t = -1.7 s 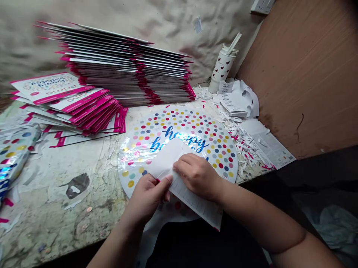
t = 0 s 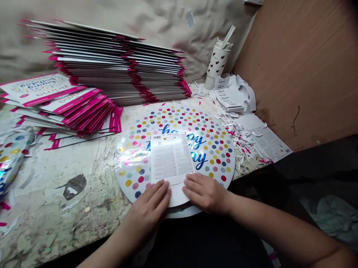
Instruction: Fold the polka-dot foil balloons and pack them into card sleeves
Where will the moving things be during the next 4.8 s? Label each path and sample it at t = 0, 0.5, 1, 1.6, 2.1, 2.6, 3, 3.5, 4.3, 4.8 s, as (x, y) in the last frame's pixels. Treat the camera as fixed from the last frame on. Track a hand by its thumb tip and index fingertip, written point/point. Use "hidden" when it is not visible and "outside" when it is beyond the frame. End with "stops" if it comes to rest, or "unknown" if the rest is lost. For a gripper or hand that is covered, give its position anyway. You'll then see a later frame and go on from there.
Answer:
pink and white card sleeve: (172, 165) (165, 156) (167, 158) (170, 157) (176, 161) (204, 127) (85, 3) (78, 24) stops
left hand: (162, 203)/(173, 194) (173, 189)/(176, 189) (160, 179)/(157, 171) (158, 177)/(158, 177) (162, 173)/(163, 173) (173, 137)/(174, 112) outside (181, 178)/(181, 177) (174, 209)/(182, 211) (138, 192)/(146, 190)
right hand: (191, 196)/(183, 189) (185, 184)/(180, 185) (182, 183)/(176, 175) (172, 188)/(168, 180) (188, 192)/(193, 194) (226, 118)/(220, 111) (221, 118)/(221, 111) (201, 199)/(186, 191) (173, 177)/(166, 165) (200, 184)/(190, 188)

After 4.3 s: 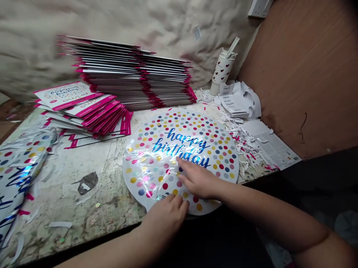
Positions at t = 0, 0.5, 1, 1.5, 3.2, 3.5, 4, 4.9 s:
polka-dot foil birthday balloon: (181, 152) (179, 151) (179, 154) (177, 139) (157, 131) (155, 133) (171, 109) (176, 172)
left hand: (177, 210)/(185, 213) (144, 190)/(152, 189) (152, 206)/(167, 193) (130, 150)/(133, 154) (178, 180)/(181, 171) (127, 158)/(131, 155) (150, 176)/(148, 156) (189, 166)/(193, 153)
right hand: (177, 178)/(171, 166) (203, 187)/(193, 190) (221, 191)/(204, 178) (228, 142)/(225, 146) (141, 165)/(123, 151) (146, 159)/(144, 147) (175, 108)/(177, 112) (199, 177)/(189, 175)

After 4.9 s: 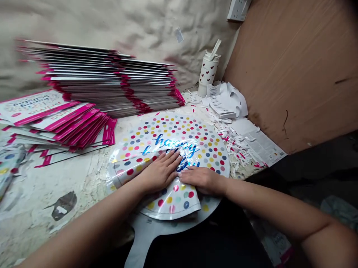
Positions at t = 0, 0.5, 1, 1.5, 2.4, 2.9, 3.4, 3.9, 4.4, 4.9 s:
polka-dot foil birthday balloon: (165, 182) (156, 182) (158, 181) (162, 182) (164, 181) (160, 183) (151, 176) (148, 174) (151, 172) (166, 180)
left hand: (179, 173)/(184, 158) (89, 168)/(104, 171) (133, 167)/(137, 158) (179, 166)/(182, 152) (181, 162)/(184, 150) (178, 164)/(179, 151) (145, 182)/(148, 163) (169, 208)/(166, 181) (168, 207)/(163, 181) (161, 195)/(167, 176)
right hand: (190, 185)/(179, 183) (193, 186)/(183, 187) (192, 185)/(184, 188) (196, 185)/(184, 188) (202, 203)/(200, 163) (192, 184)/(184, 185) (178, 155)/(183, 162) (182, 151)/(184, 158) (173, 174)/(174, 151) (193, 186)/(188, 167)

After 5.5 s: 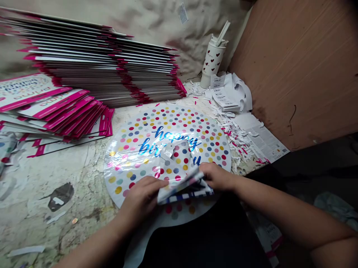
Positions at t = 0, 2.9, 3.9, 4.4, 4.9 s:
polka-dot foil birthday balloon: (182, 182) (198, 142) (191, 155) hidden hidden
pink and white card sleeve: (25, 91) (167, 196) (172, 195) (167, 171) (165, 139)
left hand: (161, 189)/(169, 183) (171, 172)/(173, 173) (179, 165)/(180, 167) (171, 151)/(172, 148) (166, 159)/(159, 135)
right hand: (195, 186)/(188, 184) (202, 141)/(202, 136) (184, 147)/(187, 143) (190, 153)/(185, 137) (192, 153)/(190, 134)

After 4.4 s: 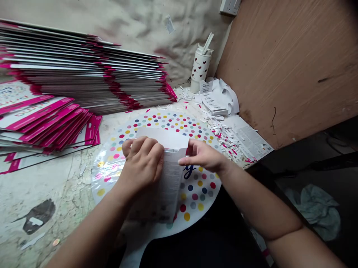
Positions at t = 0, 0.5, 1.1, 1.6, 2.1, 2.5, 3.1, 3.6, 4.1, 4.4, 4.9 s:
pink and white card sleeve: (159, 177) (155, 146) (170, 186) (170, 186) (161, 171) (147, 179) (152, 167) (140, 173) (145, 168) (150, 163) (159, 167)
left hand: (162, 157)/(163, 154) (155, 166)/(149, 142) (159, 181)/(157, 199) (160, 181)/(161, 203) (150, 186)/(150, 190) (126, 200)/(130, 186) (156, 187)/(147, 183) (136, 200)/(147, 203) (131, 189)/(137, 186) (137, 193)/(141, 194) (134, 196)/(141, 174)
right hand: (180, 158)/(176, 143) (180, 158)/(178, 139) (160, 177)/(159, 180) (161, 174)/(157, 177) (211, 189)/(212, 177) (169, 186)/(155, 186) (169, 187)/(163, 173) (156, 193)/(147, 185) (152, 214)/(146, 193) (138, 195)/(136, 195) (198, 166)/(195, 138)

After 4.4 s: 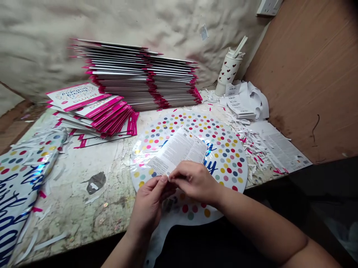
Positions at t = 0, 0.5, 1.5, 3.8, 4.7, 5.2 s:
pink and white card sleeve: (179, 155) (191, 158) (108, 41) stops
polka-dot foil birthday balloon: (189, 155) (189, 155) (189, 150) (186, 143) (183, 138) (177, 138)
left hand: (169, 177)/(171, 180) (172, 177)/(180, 160) (184, 151)/(181, 148) (146, 148)/(144, 154) (173, 160)/(165, 146) (201, 167)/(189, 150)
right hand: (171, 179)/(169, 179) (227, 163)/(226, 136) (217, 157)/(212, 150) (233, 141)/(232, 147) (224, 147)/(225, 136) (218, 123)/(226, 107)

